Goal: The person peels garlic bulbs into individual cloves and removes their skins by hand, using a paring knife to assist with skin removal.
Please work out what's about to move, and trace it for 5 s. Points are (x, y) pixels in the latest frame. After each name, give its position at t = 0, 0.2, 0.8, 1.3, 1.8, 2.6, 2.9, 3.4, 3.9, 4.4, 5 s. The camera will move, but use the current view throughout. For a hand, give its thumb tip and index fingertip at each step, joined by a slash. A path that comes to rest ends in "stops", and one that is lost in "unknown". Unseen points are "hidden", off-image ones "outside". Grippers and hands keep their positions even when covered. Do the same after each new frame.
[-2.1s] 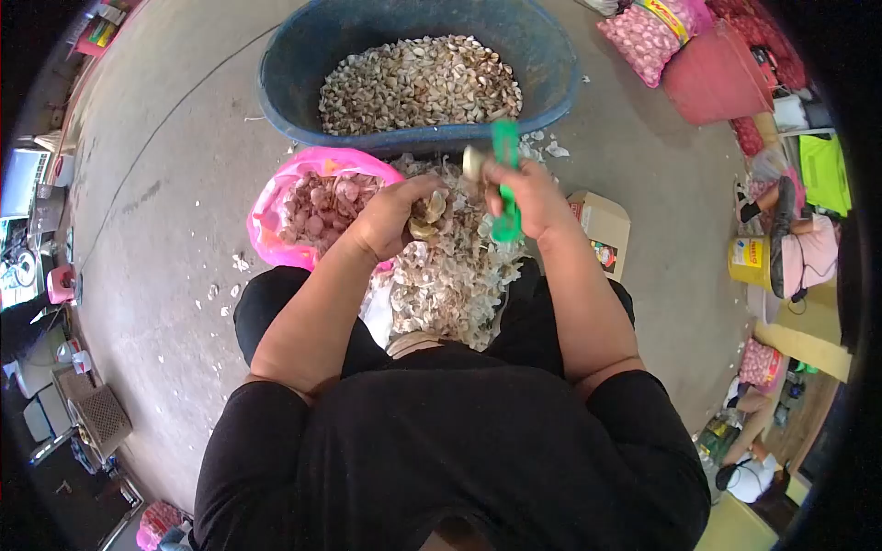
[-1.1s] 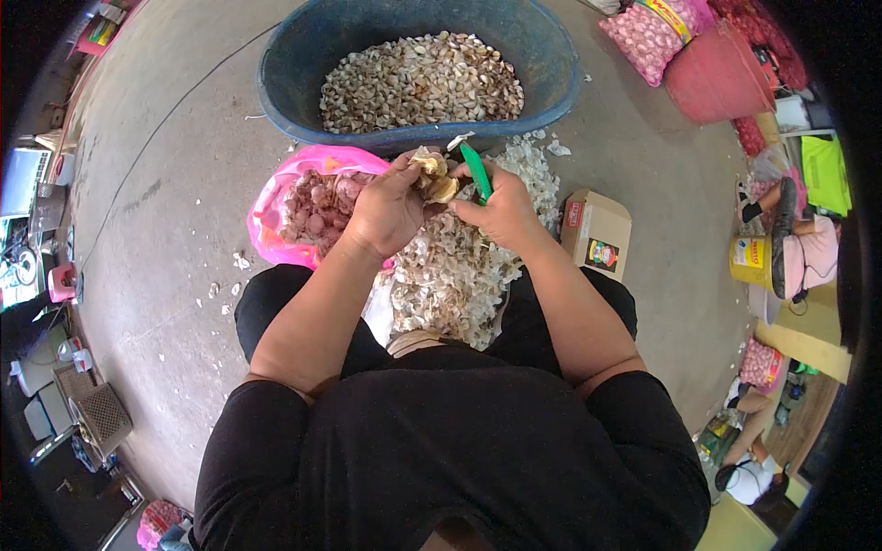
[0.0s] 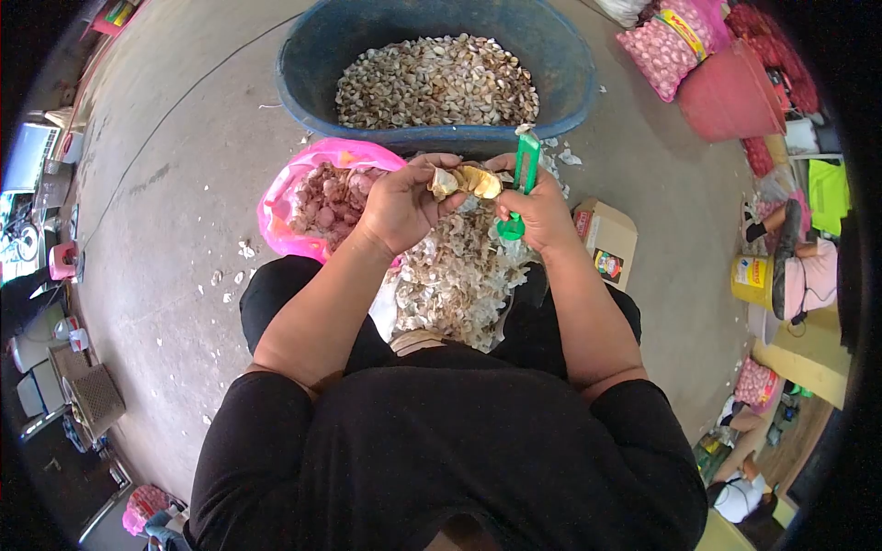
green utility knife: (524, 180) (531, 175) (505, 166) (485, 191) (484, 206) (466, 187) (495, 195) (495, 191) (498, 209) (482, 191) (364, 208)
cluster of yellowish garlic cloves: (466, 182) (481, 168) hidden hidden hidden hidden hidden hidden hidden hidden hidden
white garlic bulb: hidden hidden hidden (332, 177) (372, 187) (418, 169) (417, 165) (437, 188) (422, 174) (431, 163) (311, 142)
left hand: (426, 164)/(454, 159) (449, 172)/(457, 167) (368, 193)/(363, 175) (319, 169)/(344, 161) (354, 165)/(383, 173) (402, 141)/(425, 158) (390, 127)/(425, 151) (429, 146)/(443, 180) (408, 132)/(433, 160) (399, 133)/(425, 143) (287, 122)/(314, 136)
right hand: (496, 195)/(491, 167) (507, 181)/(506, 158) (489, 180)/(491, 173) (473, 186)/(468, 185) (479, 200)/(468, 200) (477, 202)/(477, 184) (504, 199)/(505, 187) (499, 203)/(496, 189) (509, 214)/(510, 201) (479, 200)/(484, 209) (383, 207)/(380, 188)

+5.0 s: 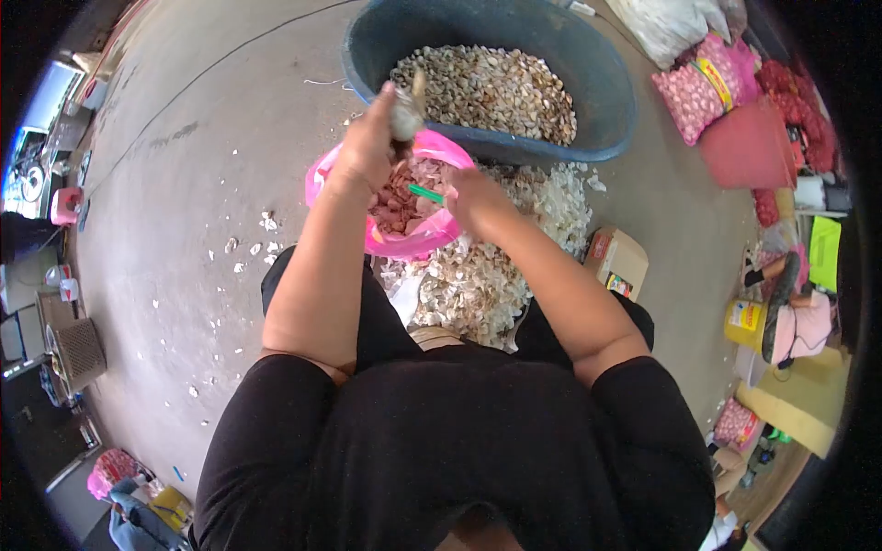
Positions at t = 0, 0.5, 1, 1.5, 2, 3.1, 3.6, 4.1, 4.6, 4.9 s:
green utility knife: (429, 194) (378, 183) stops
white garlic bulb: (405, 117) (482, 160) (515, 161) (511, 175) (517, 179) (528, 172) (536, 171) (547, 198) stops
left hand: (388, 91)/(407, 112) (477, 123)/(482, 146) (507, 122)/(520, 160) (509, 137)/(523, 165) (520, 141)/(538, 157) (514, 149)/(530, 176) (519, 149)/(524, 166) (525, 154)/(526, 160) (540, 168)/(537, 192) (537, 160)/(546, 187)
right hand: (451, 196)/(449, 178) (470, 174)/(489, 191) (553, 180)/(555, 181) (524, 157)/(518, 158) (528, 160)/(526, 159) (542, 161)/(543, 168) (551, 154)/(535, 161) (573, 169)/(545, 180) (563, 181)/(546, 191) (563, 179)/(552, 184)

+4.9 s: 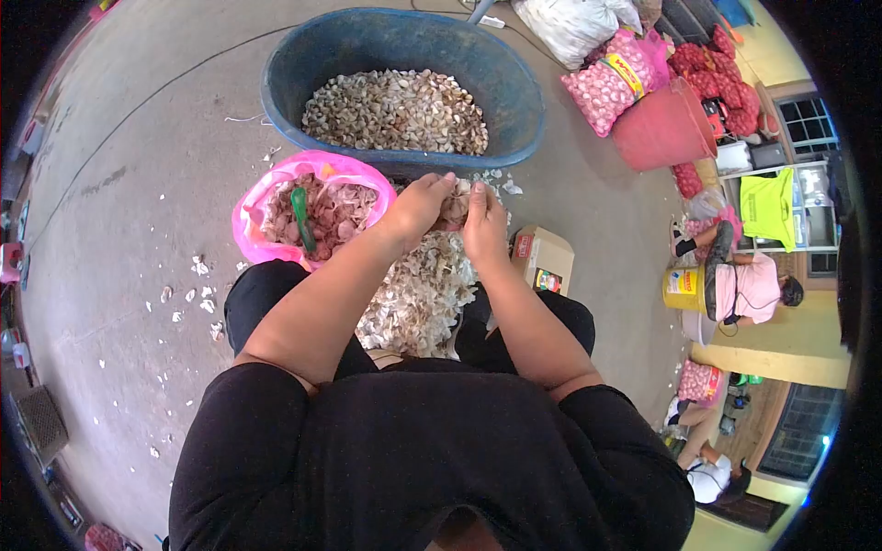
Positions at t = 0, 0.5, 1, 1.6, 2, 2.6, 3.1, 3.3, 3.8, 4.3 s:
white garlic bulb: (456, 202) (464, 210) (472, 217) (450, 188) (454, 191) (455, 187) (446, 189) (452, 187) stops
left hand: (447, 170)/(458, 194) (435, 171)/(444, 186) (480, 214)/(468, 218) (450, 190)/(444, 184) (447, 189)/(440, 187) (452, 186)/(444, 177) (444, 192)/(439, 182) (446, 190)/(444, 181) (455, 188)/(456, 186) (452, 181)/(449, 181)
right hand: (473, 184)/(464, 191) (456, 178)/(450, 182) (485, 186)/(466, 209) (459, 192)/(465, 189) (458, 197)/(470, 200) (476, 181)/(473, 191) (452, 189)/(458, 189) (464, 180)/(472, 181) (475, 176)/(483, 183) (467, 179)/(469, 182)

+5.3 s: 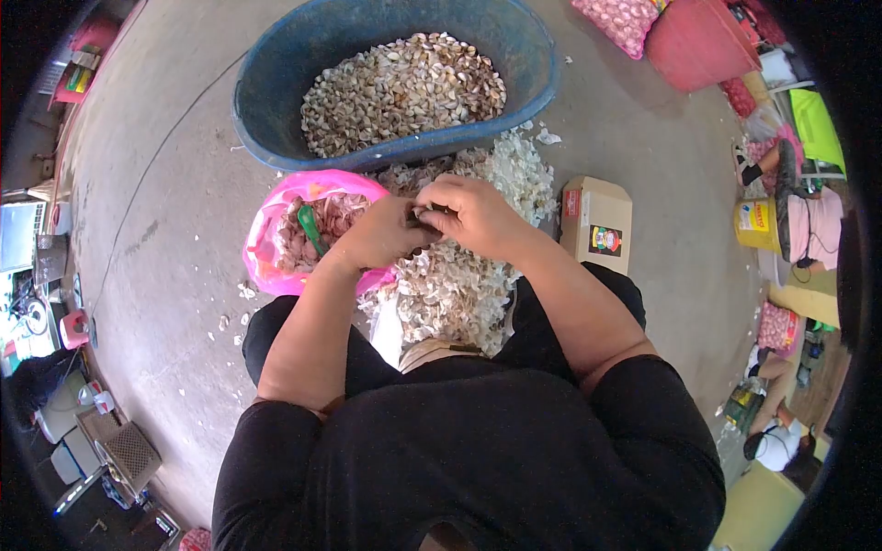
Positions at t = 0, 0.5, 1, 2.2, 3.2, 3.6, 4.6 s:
white garlic bulb: (418, 215) (409, 217) (420, 195) (428, 203) (419, 192) (424, 187) (413, 207)
left hand: (431, 240)/(435, 225) (436, 224)/(424, 217) (418, 189)/(412, 196) (417, 186)/(415, 199) (408, 183)/(410, 194) (414, 180)/(426, 196) (400, 179)/(414, 191)
right hand: (428, 220)/(422, 203) (456, 134)/(446, 143) (425, 174)/(441, 183) (433, 171)/(431, 185) (415, 199)/(434, 199) (423, 188)/(436, 193) (437, 176)/(427, 199)

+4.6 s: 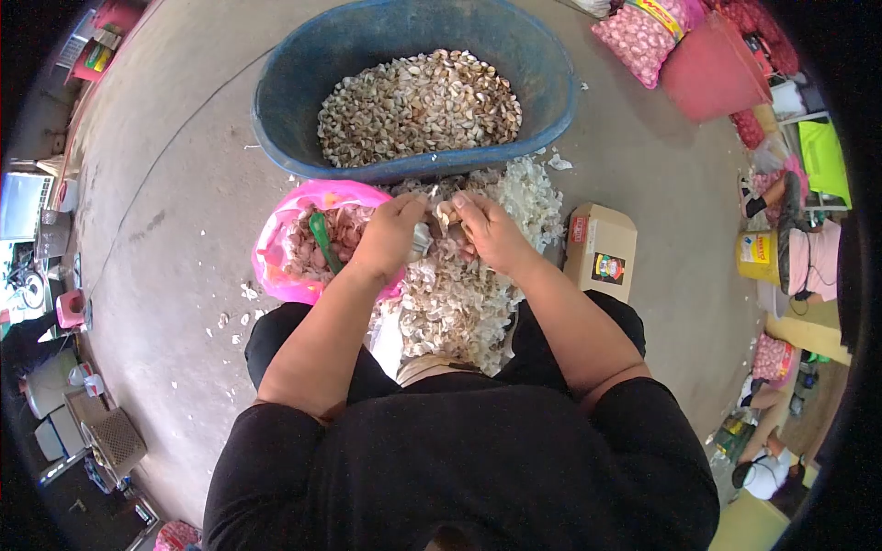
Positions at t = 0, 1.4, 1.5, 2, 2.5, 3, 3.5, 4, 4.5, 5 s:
white garlic bulb: (431, 227) (437, 243) (435, 245) (440, 214) (451, 217) (436, 211) (446, 218) (428, 222) (474, 199) (460, 229)
left hand: (421, 198)/(433, 211) (456, 252)/(440, 236) (450, 251)/(436, 228) (445, 219)/(441, 202) (441, 200)/(433, 206) (414, 182)/(432, 195) (442, 200)/(449, 207) (417, 188)/(435, 194) (474, 195)/(474, 184) (466, 221)/(463, 219)
right hand: (457, 198)/(445, 220) (516, 129)/(491, 129) (494, 139)/(473, 142) (465, 186)/(455, 204) (443, 222)/(452, 210) (452, 207)/(450, 220) (442, 226)/(452, 226) (468, 180)/(466, 201) (481, 209)/(480, 190) (458, 252)/(480, 235)

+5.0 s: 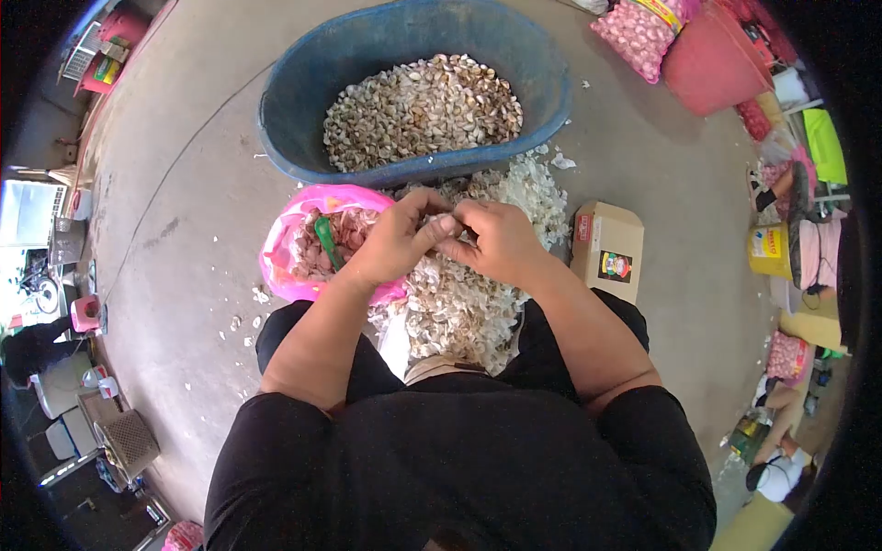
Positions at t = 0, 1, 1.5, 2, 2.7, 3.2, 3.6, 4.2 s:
white garlic bulb: (445, 225) (444, 229) (452, 237) (451, 225) (441, 225) (454, 210) (442, 223) (418, 228)
left hand: (449, 216)/(449, 215) (441, 201)/(438, 213) (447, 205)/(446, 217) (452, 228)/(446, 232) (443, 210)/(443, 214) (452, 219)/(448, 213) (441, 211)/(435, 197) (405, 186)/(414, 173)
right hand: (443, 247)/(465, 230) (439, 246)/(460, 242) (440, 253)/(463, 245) (440, 246)/(462, 237) (470, 186)/(457, 207) (467, 187)/(454, 200) (472, 192)/(445, 201) (418, 218)/(418, 216)

